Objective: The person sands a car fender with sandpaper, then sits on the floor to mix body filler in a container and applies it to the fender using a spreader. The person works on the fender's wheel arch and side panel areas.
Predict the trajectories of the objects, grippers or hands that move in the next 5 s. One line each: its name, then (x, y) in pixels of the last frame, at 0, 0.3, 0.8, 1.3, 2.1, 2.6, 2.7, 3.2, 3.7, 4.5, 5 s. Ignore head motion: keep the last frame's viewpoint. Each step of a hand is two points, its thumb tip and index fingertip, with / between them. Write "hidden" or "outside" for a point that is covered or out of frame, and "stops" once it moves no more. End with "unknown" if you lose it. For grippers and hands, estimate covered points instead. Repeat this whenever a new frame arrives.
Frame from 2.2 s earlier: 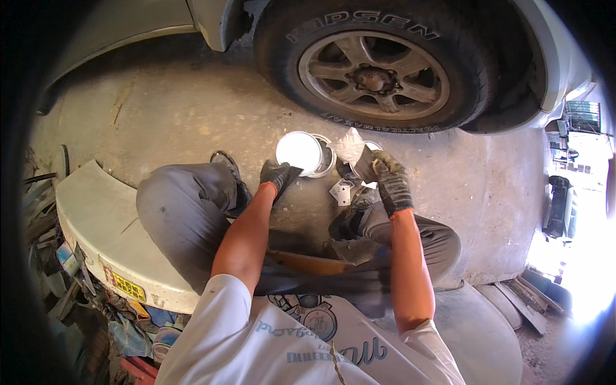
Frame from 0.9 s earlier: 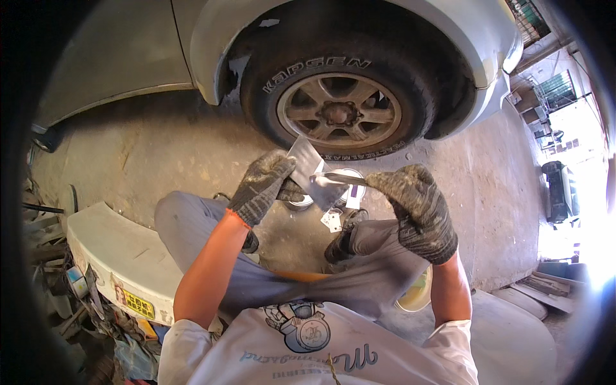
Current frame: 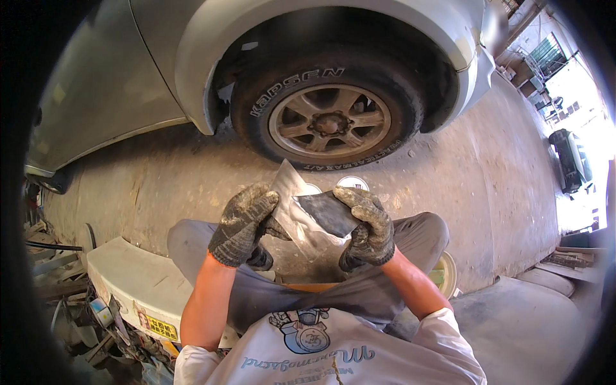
wide metal scraper with white filler: (297, 212) (300, 211) (293, 194) (289, 185) (278, 181) (289, 188) (289, 189) (279, 178) (286, 191) (300, 208) (298, 205)
dark rectangular metal spreader: (327, 213) (324, 209) (321, 186) (330, 168) (319, 178) (336, 157) (328, 165) (335, 174) (329, 208) (344, 218) (339, 225)
left hand: (271, 202)/(273, 199) (270, 195)/(274, 195) (264, 187)/(269, 186) (255, 184)/(259, 184) (245, 177)/(251, 181) (258, 183)/(264, 182) (260, 184)/(265, 182) (249, 175)/(257, 173) (257, 182)/(262, 182) (273, 196)/(277, 194) (273, 190)/(277, 191)
right hand: (354, 225)/(347, 207) (351, 219)/(332, 197) (363, 211)/(339, 184) (371, 199)/(355, 168) (348, 206)/(337, 183) (358, 184)/(351, 169) (351, 193)/(346, 179) (356, 197)/(351, 180) (343, 215)/(336, 200) (323, 230)/(318, 201) (322, 240)/(314, 210)

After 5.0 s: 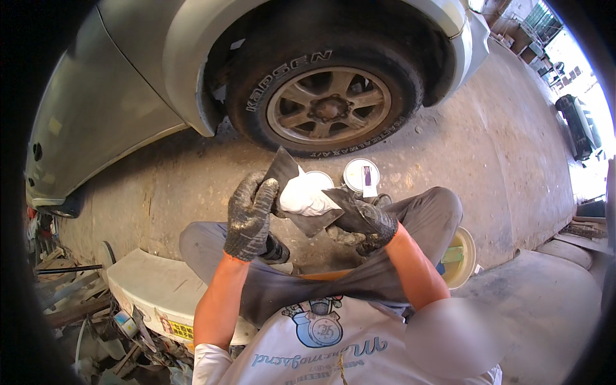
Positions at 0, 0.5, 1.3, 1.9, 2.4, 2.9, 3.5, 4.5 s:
wide metal scraper with white filler: (301, 194) (282, 175) (278, 184) (278, 185) (277, 180) (304, 205) (303, 205) (294, 174)
dark rectangular metal spreader: (347, 210) (336, 188) (331, 172) (327, 184) (324, 191) (320, 170) (267, 177) (250, 164)
purple and white hardener tube: (368, 178) (368, 178) (368, 178) (368, 178) (368, 178) (368, 178) (368, 182) (346, 182)
left hand: (273, 182)/(278, 183) (250, 171)/(256, 167) (250, 180)/(256, 180) (251, 179)/(256, 181) (248, 176)/(253, 176) (274, 190)/(275, 189) (279, 192)/(281, 191) (271, 172)/(272, 170)
right hand: (332, 226)/(320, 198) (337, 196)/(332, 190) (351, 183)/(350, 176) (350, 193)/(348, 182) (343, 199)/(341, 188) (335, 188)/(328, 172) (370, 178)/(378, 179) (341, 197)/(337, 197)

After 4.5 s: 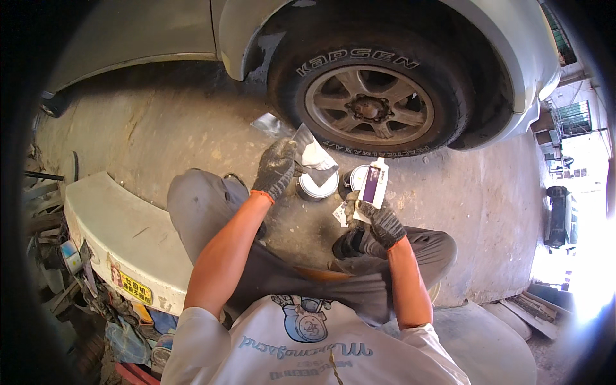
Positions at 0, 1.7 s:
purple and white hardener tube: (372, 188) (357, 215)
right hand: (359, 200)/(351, 198) (355, 223)/(358, 204)

